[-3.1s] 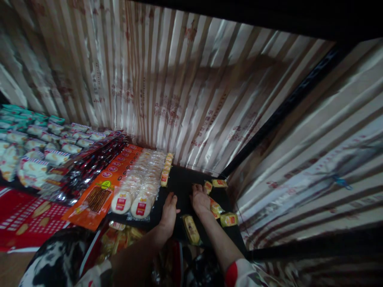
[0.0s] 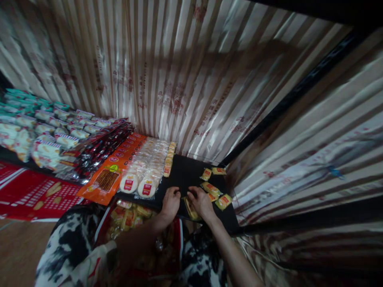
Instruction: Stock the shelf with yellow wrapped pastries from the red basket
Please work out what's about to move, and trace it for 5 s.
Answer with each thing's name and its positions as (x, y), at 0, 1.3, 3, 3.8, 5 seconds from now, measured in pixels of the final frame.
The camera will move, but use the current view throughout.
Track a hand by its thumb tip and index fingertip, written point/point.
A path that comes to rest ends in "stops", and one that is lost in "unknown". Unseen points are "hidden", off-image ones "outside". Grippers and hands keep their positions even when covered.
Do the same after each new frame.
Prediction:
yellow wrapped pastry: (191, 208) (177, 192) (167, 177) (167, 177) hidden
yellow wrapped pastry: (206, 175) (206, 175) (206, 175) (185, 183) (170, 180)
left hand: (178, 194)/(180, 189) (172, 198)/(173, 194) unknown
right hand: (189, 193)/(188, 189) (178, 195)/(179, 193) (190, 174)/(189, 169) (187, 182)/(187, 181) (172, 184)/(172, 181)

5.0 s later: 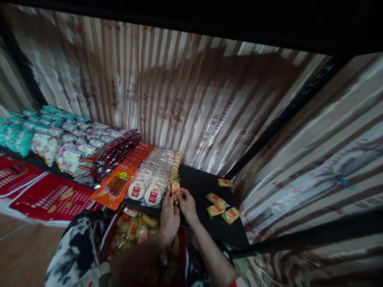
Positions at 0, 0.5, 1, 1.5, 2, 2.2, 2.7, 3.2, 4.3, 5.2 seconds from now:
yellow wrapped pastry: (217, 200) (217, 200) (217, 200) (212, 196) (178, 217) (173, 206) (173, 198) (170, 191) (170, 196) (170, 196)
yellow wrapped pastry: (215, 210) (215, 210) (215, 210) (215, 210) (215, 210) (215, 210) (215, 210) (215, 210) (212, 210) (195, 185)
left hand: (174, 207)/(177, 195) (172, 200)/(173, 193) (170, 202)/(172, 195) (174, 211)/(177, 204) (174, 214)/(175, 209) (170, 210)/(171, 206) (167, 209)/(167, 199) (168, 206)/(172, 196) (165, 218)/(170, 210) (192, 192)/(192, 186)
right hand: (178, 192)/(178, 190) (173, 191)/(174, 190) (185, 191)/(184, 186) (214, 200)/(215, 193) (183, 220)/(176, 209) (183, 210)/(183, 193) (176, 199)/(177, 188) (174, 196)/(174, 185) (215, 212)/(210, 208) (197, 184)/(198, 183)

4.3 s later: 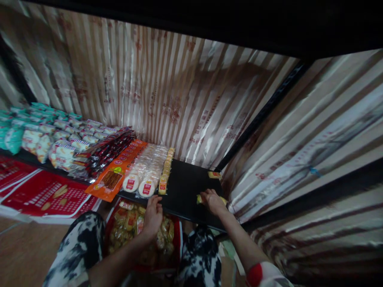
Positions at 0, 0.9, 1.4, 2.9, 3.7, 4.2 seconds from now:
yellow wrapped pastry: (202, 199) (186, 176) (183, 157) (177, 155) stops
yellow wrapped pastry: (223, 201) (223, 201) (223, 201) (223, 201) (196, 200) (193, 195)
left hand: (158, 206)/(162, 199) (184, 183)/(183, 177) (184, 163)/(184, 161) (185, 167)/(188, 168) (196, 200)/(195, 199) (190, 189)/(193, 190)
right hand: (204, 200)/(200, 197) (187, 175)/(189, 174) (184, 161)/(186, 159) (203, 180)/(203, 177) (197, 200)/(192, 196) (196, 198)/(193, 190)

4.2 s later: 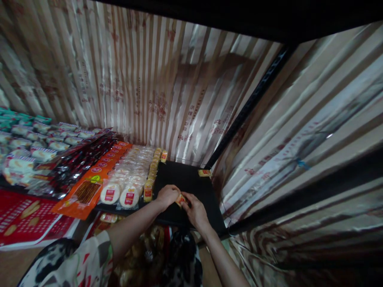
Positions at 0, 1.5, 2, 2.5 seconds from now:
yellow wrapped pastry: (180, 199) (164, 157) stops
right hand: (183, 202)/(180, 193) (165, 161)/(167, 159) (165, 160)/(166, 155) (173, 162)/(173, 158)

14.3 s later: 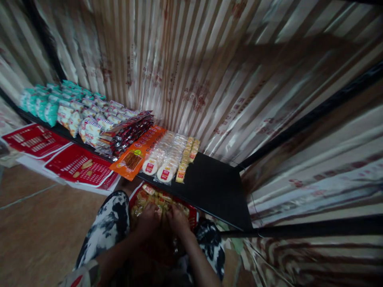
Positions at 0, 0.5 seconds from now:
left hand: (155, 212)/(158, 212) (159, 200)/(162, 194)
right hand: (171, 213)/(169, 206) (174, 203)/(170, 202)

